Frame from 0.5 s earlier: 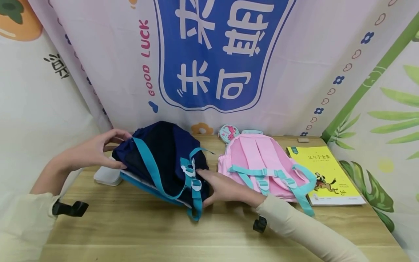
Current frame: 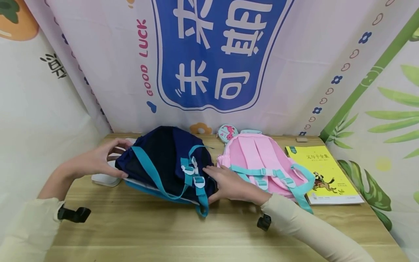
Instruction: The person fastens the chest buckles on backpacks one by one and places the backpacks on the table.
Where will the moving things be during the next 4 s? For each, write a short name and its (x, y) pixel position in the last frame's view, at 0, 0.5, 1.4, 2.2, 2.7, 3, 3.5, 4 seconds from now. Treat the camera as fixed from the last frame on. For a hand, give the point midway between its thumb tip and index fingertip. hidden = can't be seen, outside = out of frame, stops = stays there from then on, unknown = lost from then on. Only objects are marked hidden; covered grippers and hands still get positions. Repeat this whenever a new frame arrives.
navy backpack with teal straps: (167, 164) (168, 166) (175, 166) stops
left hand: (125, 159) (124, 168) (129, 181) (130, 179) (148, 155) (168, 162) (174, 170) (169, 169)

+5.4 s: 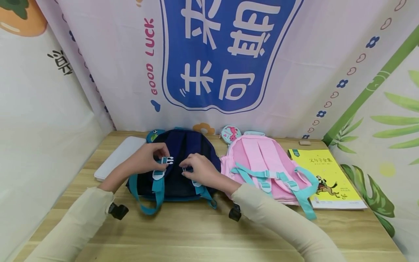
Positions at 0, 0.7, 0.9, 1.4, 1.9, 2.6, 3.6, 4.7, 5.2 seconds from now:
left hand: (162, 162) (162, 164) (162, 164) (168, 163) (171, 162) (174, 161) stops
right hand: (176, 169) (174, 174) (175, 170) (182, 165) stops

